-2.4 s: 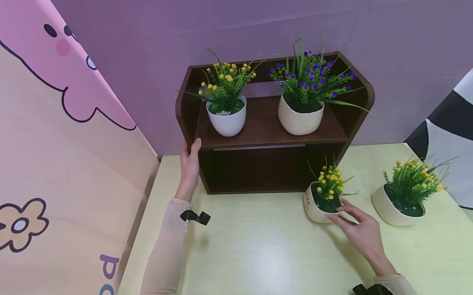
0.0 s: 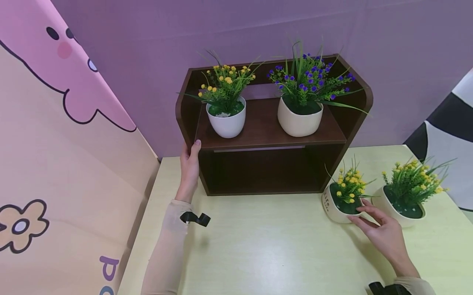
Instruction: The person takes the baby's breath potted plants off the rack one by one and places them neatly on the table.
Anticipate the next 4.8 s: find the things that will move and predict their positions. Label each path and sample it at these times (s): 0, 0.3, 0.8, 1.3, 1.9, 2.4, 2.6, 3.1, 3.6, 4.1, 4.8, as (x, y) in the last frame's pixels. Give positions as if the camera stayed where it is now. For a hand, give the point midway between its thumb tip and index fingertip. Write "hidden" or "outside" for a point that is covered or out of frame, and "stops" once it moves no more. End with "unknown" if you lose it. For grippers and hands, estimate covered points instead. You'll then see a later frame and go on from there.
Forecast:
right hand: (358, 211) (358, 210) (365, 196) (369, 184) (368, 174) (364, 166) (365, 162) (359, 156) (353, 151) (346, 145) (335, 136)

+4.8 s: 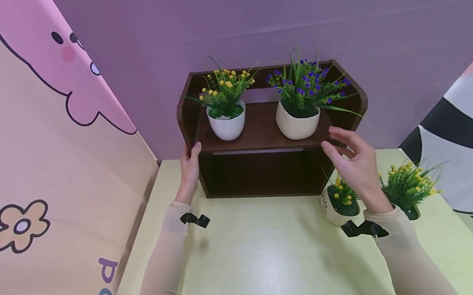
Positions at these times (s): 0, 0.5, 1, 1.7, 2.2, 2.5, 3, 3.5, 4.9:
cream pot with purple flowers: (299, 106) (299, 106) (299, 106) (299, 105) (299, 105) (300, 105) (305, 106) (307, 107) (302, 126)
right hand: (332, 138) (327, 127) (320, 122) (314, 122) (315, 122) (315, 122) (319, 124) (322, 127) (323, 146)

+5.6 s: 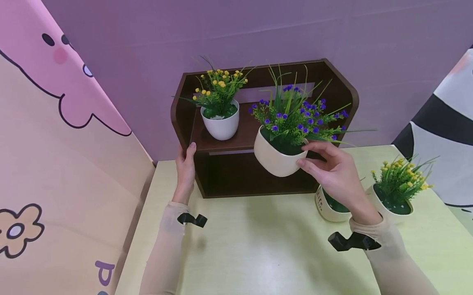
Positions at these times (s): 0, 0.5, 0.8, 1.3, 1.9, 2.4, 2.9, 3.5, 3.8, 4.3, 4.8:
cream pot with purple flowers: (284, 138) (277, 150) (275, 156) (277, 160) (278, 164) (278, 168) (277, 173) (277, 177) (277, 181) (276, 187) (280, 190)
right hand: (307, 157) (299, 167) (297, 172) (298, 177) (298, 179) (297, 183) (297, 188) (297, 192) (297, 196) (296, 201) (298, 204)

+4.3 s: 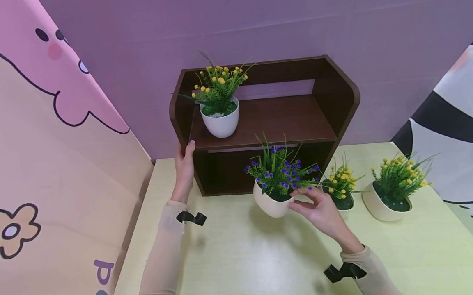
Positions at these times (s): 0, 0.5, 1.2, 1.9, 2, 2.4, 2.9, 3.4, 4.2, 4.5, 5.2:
cream pot with purple flowers: (276, 185) (280, 188) (284, 191) (285, 194) (286, 194) (287, 195) (288, 194) (287, 196) stops
right hand: (297, 200) (298, 202) (301, 206) (301, 207) (302, 207) (303, 208) (303, 208) (302, 212) (304, 212) (304, 211) (308, 208)

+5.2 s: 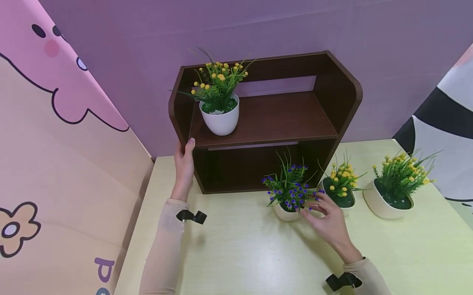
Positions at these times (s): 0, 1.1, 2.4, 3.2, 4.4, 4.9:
right hand: (309, 206) (320, 189) (310, 171) (301, 164) (280, 147) (270, 139)

